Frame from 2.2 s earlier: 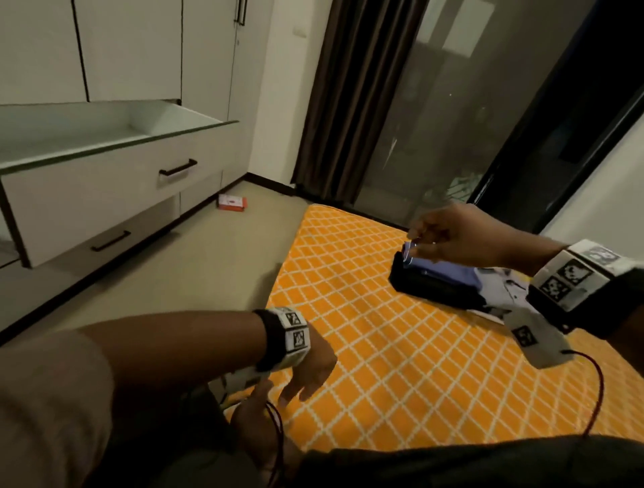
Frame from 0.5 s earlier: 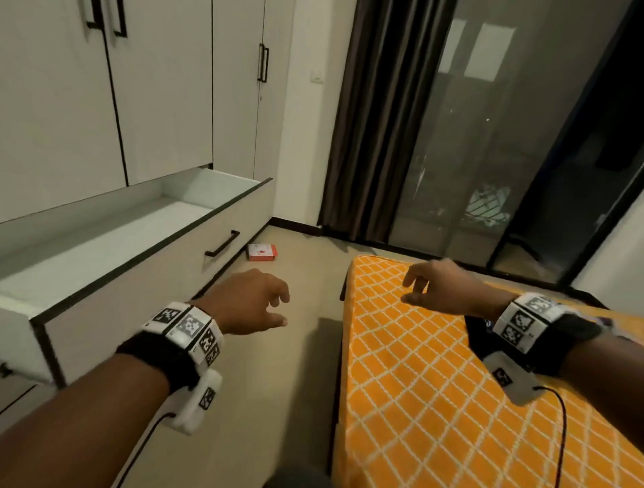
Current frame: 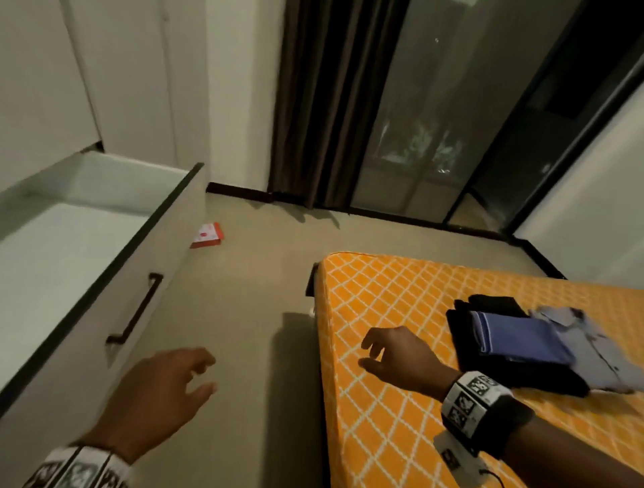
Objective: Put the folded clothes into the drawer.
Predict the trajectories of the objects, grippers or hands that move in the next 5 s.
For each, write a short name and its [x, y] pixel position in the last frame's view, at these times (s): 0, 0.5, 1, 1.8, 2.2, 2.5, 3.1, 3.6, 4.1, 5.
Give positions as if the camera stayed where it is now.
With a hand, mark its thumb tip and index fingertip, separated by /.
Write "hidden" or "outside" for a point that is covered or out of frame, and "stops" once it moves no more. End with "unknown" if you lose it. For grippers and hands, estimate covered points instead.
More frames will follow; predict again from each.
stack of folded blue and black clothes: [515, 344] [515, 344] [515, 344] [515, 344] [504, 344] [499, 343] [455, 335] [450, 330] [476, 264] [96, 175]
left hand: [217, 390]/[217, 368] [308, 199]/[310, 172] [462, 211]/[461, 197] [502, 302]/[473, 295] [502, 325]/[467, 332] [496, 331]/[484, 331] [451, 314]/[432, 321] [444, 304]/[428, 310] [453, 237]/[437, 241] [4, 162]/[5, 177]
right hand: [358, 362]/[363, 347] [532, 271]/[535, 267] outside [548, 335]/[561, 345] [536, 330]/[561, 353] [528, 330]/[542, 347] [478, 325]/[478, 326] [475, 323]/[475, 322] [513, 236]/[506, 245] [111, 109]/[120, 117]

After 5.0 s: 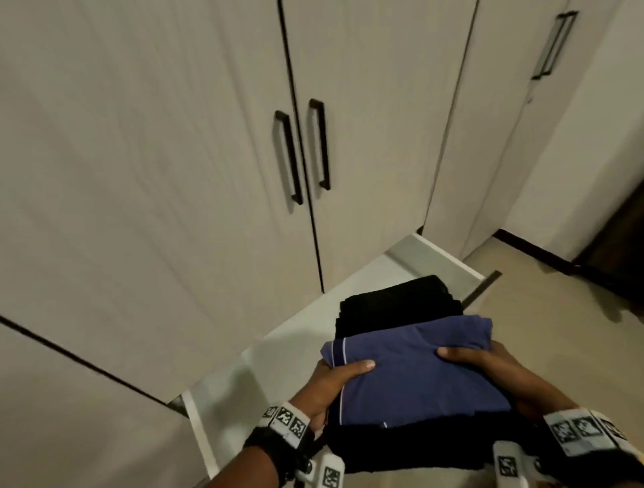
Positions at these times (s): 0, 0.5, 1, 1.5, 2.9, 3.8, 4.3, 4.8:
stack of folded blue and black clothes: [411, 376] [299, 363] [290, 381] [289, 393] hidden hidden hidden hidden
left hand: [373, 369]/[368, 355] [280, 373]/[281, 378] [270, 395]/[268, 404] [270, 419]/[267, 418] outside outside outside outside
right hand: [439, 350]/[442, 335] [313, 338]/[315, 330] [303, 359]/[305, 351] [300, 370]/[312, 361] unknown

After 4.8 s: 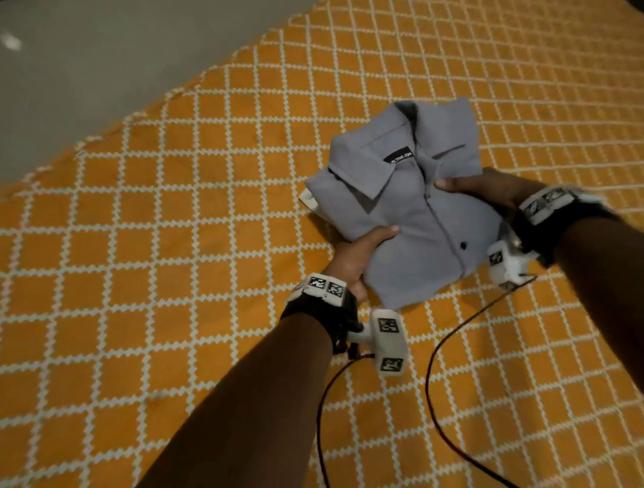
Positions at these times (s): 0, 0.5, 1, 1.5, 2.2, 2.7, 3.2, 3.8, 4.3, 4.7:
folded grey collared shirt stack: [408, 201] [454, 449] hidden hidden hidden hidden hidden hidden hidden hidden
left hand: [400, 228]/[390, 229] [345, 445]/[334, 388] unknown
right hand: [438, 178]/[441, 178] [541, 416]/[489, 373] unknown

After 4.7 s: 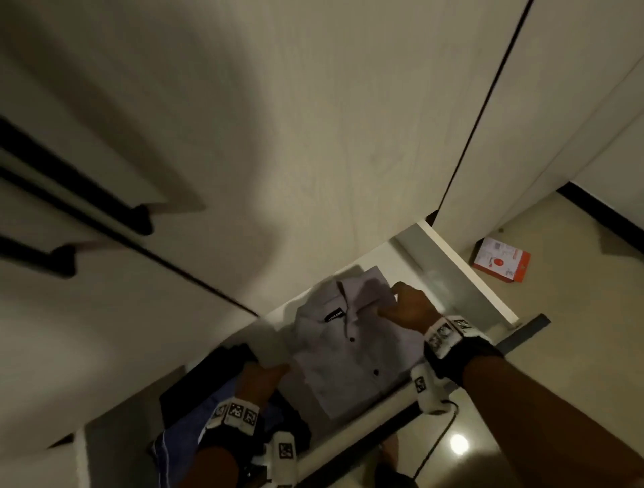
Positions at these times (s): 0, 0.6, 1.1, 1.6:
folded grey collared shirt stack: [354, 340] [338, 350] stops
white drawer with black handle: [307, 387] [301, 404] [305, 387] [299, 367]
left hand: [288, 370]/[280, 375] outside outside outside
right hand: [378, 309]/[392, 294] [380, 443]/[384, 418] [394, 442]/[387, 421] [381, 398]/[375, 390]

